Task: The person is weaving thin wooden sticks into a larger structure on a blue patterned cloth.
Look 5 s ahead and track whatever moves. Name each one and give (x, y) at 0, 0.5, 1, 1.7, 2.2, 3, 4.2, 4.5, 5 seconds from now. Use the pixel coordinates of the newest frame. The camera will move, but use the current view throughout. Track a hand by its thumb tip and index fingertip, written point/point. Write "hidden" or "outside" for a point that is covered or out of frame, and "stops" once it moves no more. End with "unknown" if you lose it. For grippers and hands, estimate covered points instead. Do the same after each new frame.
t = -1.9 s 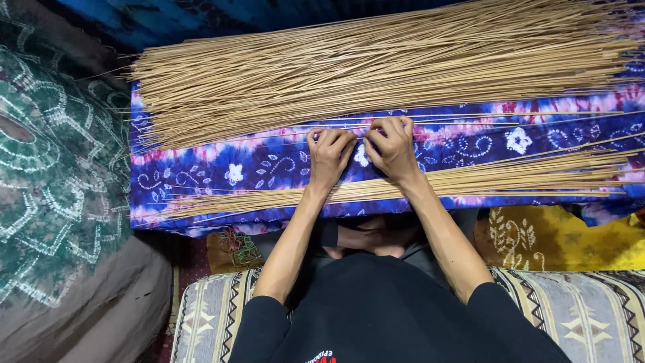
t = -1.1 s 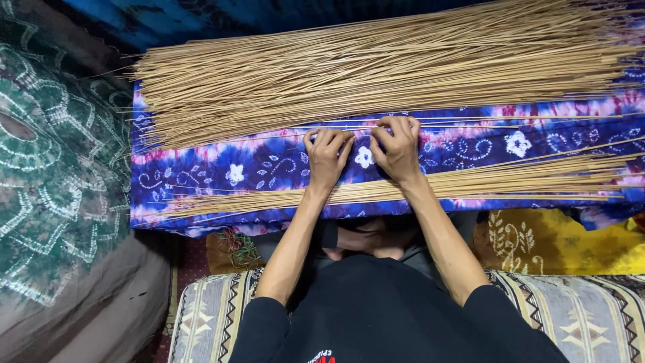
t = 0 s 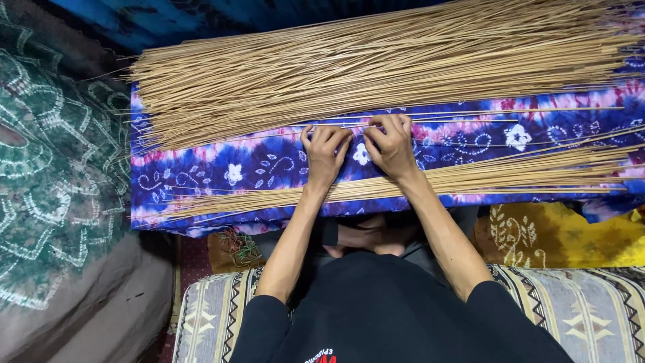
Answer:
left hand: (351, 137)/(351, 134) (344, 134)/(345, 130) (347, 135)/(347, 131) (349, 135)/(350, 132) (347, 136)/(349, 133) (350, 138)/(351, 135) (357, 141)/(357, 139) (336, 132)/(335, 137) (351, 137)/(353, 133)

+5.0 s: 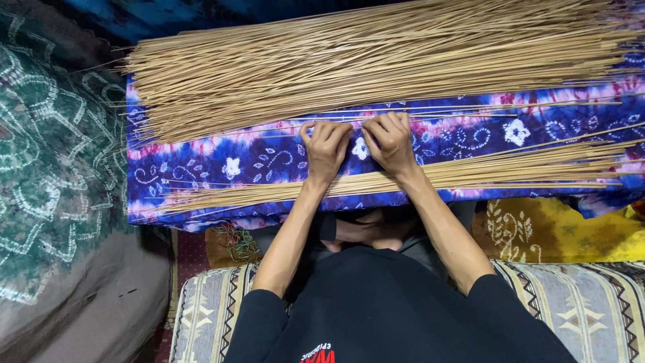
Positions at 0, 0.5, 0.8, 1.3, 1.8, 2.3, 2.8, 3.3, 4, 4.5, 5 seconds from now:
thin wooden stick: (368, 123) (363, 122) (362, 124) (362, 121) (360, 123) (358, 123) (356, 120) stops
right hand: (363, 127)/(365, 130) (369, 125)/(370, 125) (366, 127)/(367, 127) (366, 126)/(369, 126) (362, 130)/(365, 129) (365, 128)/(367, 126) (368, 125)/(369, 124) (367, 125)/(369, 123) (363, 128)/(366, 127) (367, 125)/(372, 123) (370, 122)/(374, 120)

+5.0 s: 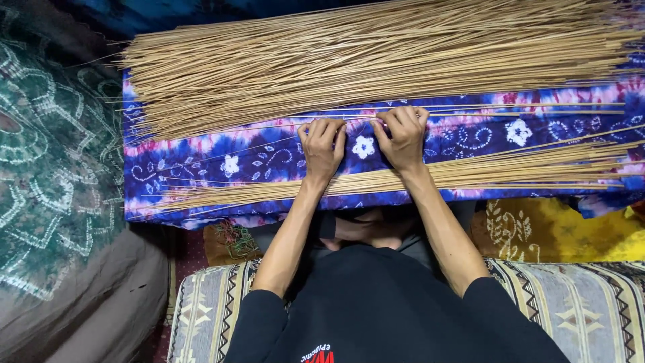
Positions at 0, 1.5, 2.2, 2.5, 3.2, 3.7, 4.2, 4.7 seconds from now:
thin wooden stick: (355, 118) (354, 125) (352, 129) (351, 129) (348, 130) (345, 126) (340, 126) (336, 126)
left hand: (345, 126)/(345, 125) (354, 132)/(353, 131) (353, 137)/(354, 135) (349, 138)/(352, 136) (355, 133)/(352, 133) (348, 132)/(351, 129) stops
right hand: (372, 121)/(376, 118) (370, 122)/(374, 127) (360, 133)/(363, 136) (360, 135)/(362, 136) (362, 132)/(364, 134) (370, 127)/(370, 129) (365, 128)/(367, 130) (372, 126)/(372, 126)

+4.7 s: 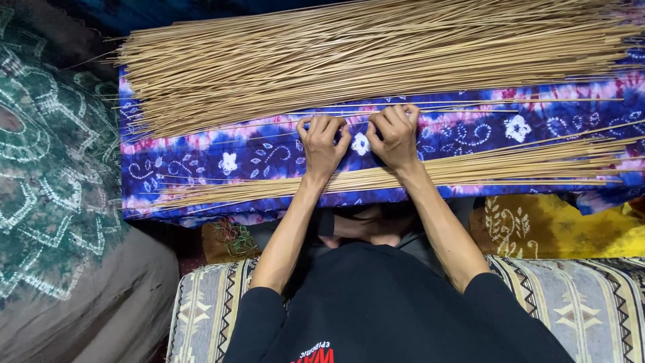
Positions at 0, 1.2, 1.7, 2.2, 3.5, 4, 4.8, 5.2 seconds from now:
thin wooden stick: (335, 122) (330, 125) (321, 127) (317, 130) (308, 135) (305, 136) (301, 134) (297, 133)

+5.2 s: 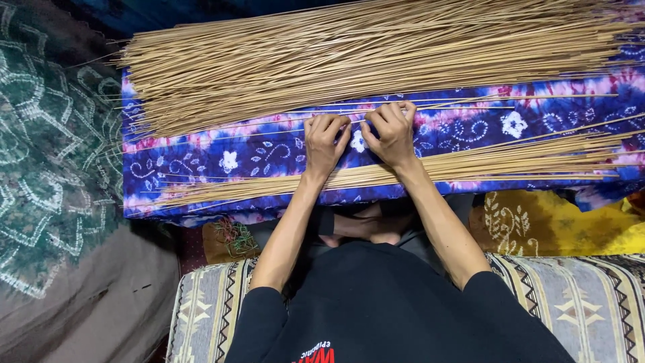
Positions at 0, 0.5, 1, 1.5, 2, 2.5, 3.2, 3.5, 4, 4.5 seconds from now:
thin wooden stick: (297, 130) (292, 136) (278, 131) (262, 134) (238, 139) (219, 142) (210, 142) (206, 144) (206, 137) (204, 142)
right hand: (364, 120)/(368, 120) (367, 122)/(368, 123) (371, 116)/(372, 115) (358, 124)/(359, 124) (365, 118)/(367, 120) (360, 123)/(363, 123) (398, 97)/(394, 109) (389, 104)/(386, 101) (392, 101)/(394, 109) (375, 111)/(377, 108)

